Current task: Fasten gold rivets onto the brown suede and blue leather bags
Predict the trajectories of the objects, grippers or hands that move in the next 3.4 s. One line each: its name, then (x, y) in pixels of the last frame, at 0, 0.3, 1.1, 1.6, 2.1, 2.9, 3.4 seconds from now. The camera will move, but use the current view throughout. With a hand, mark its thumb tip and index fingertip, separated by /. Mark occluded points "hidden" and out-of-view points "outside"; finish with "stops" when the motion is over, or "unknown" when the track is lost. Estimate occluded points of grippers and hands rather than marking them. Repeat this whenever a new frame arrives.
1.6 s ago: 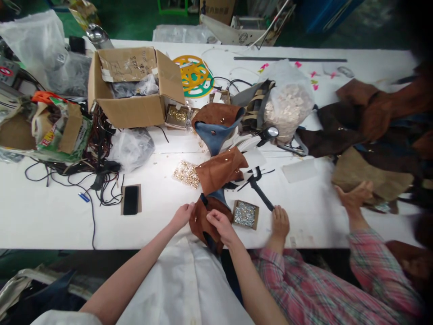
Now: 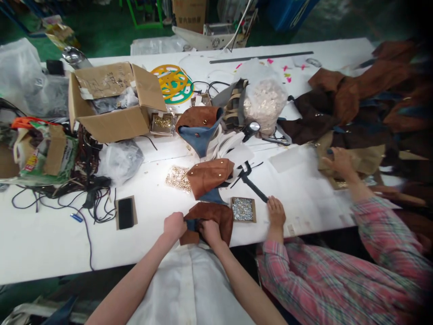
brown suede and blue leather bag: (210, 223) (208, 223) (210, 221) (210, 223) (207, 223) (203, 235) (200, 238)
left hand: (181, 222)/(180, 222) (183, 220)/(180, 220) (194, 212)/(195, 208) (193, 217)/(194, 216) (188, 220)/(184, 218) (181, 226)/(183, 228) (171, 213)/(171, 217)

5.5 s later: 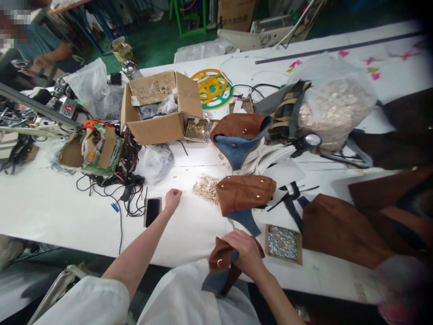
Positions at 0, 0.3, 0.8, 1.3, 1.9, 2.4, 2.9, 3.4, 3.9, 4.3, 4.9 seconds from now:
brown suede and blue leather bag: (229, 264) (227, 260) (227, 256) (228, 257) (224, 255) (224, 255) (224, 254) (224, 251) (227, 246) (226, 246) (223, 249)
right hand: (226, 244)/(224, 246) (225, 242)/(223, 245) (223, 241)/(222, 243) (222, 238)/(222, 240) (219, 236)/(219, 240) (220, 236)/(220, 239) (219, 237)/(219, 240) (220, 236)/(218, 237) (222, 232)/(220, 233) (221, 232)/(220, 233) (224, 236)/(217, 232)

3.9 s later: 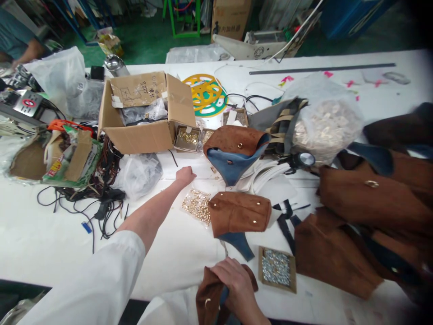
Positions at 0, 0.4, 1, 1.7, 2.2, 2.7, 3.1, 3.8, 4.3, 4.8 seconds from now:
brown suede and blue leather bag: (220, 293) (219, 294) (215, 296) (214, 311) (212, 291) (197, 286) (206, 298) (210, 318) (210, 318) (210, 295)
small gold rivets: hidden hidden (208, 262) (206, 267) (200, 256) (183, 268) (165, 281) (148, 321) outside hidden
left hand: (195, 175)/(191, 174) (190, 177)/(191, 174) (209, 259)/(210, 264) (204, 269)/(206, 274) (200, 258)/(195, 269) unknown
right hand: (215, 274)/(212, 275) (214, 274)/(212, 275) (217, 278)/(209, 271) (215, 281)/(209, 277) (207, 265)/(205, 267) (199, 259)/(185, 246) (175, 295)/(167, 285) (166, 317)/(155, 309) outside (221, 278)/(216, 272)

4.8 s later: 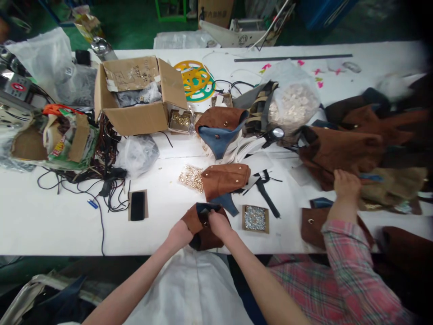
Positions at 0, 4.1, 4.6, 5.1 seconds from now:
brown suede and blue leather bag: (206, 226) (207, 227) (200, 226) (198, 230)
left hand: (201, 224)/(201, 222) (181, 219)/(185, 207) (182, 216)/(184, 205) (182, 221)/(186, 214)
right hand: (213, 220)/(210, 218) (192, 216)/(188, 214) unknown

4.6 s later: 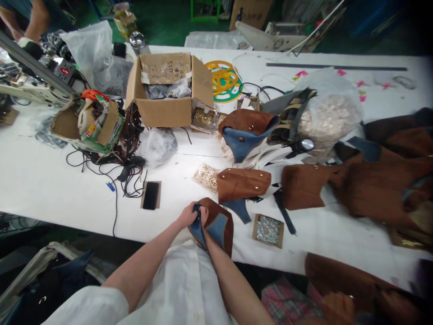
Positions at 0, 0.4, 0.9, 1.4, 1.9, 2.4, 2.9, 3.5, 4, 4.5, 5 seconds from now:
brown suede and blue leather bag: (212, 227) (210, 229) (210, 230) (206, 239) (214, 245) (221, 246) (227, 244) (227, 243) (234, 240) stops
brown suede and blue leather bag: (243, 185) (243, 185) (243, 185) (243, 185) (243, 185) (245, 186) (274, 183) (286, 169) stops
left hand: (195, 213)/(197, 203) (194, 218)/(199, 211) (190, 225)/(193, 218) (179, 211)/(180, 208) (202, 198)/(202, 199) (239, 188)/(234, 169) (280, 177)/(268, 174) (254, 192)/(250, 192) (260, 192)/(251, 189) unknown

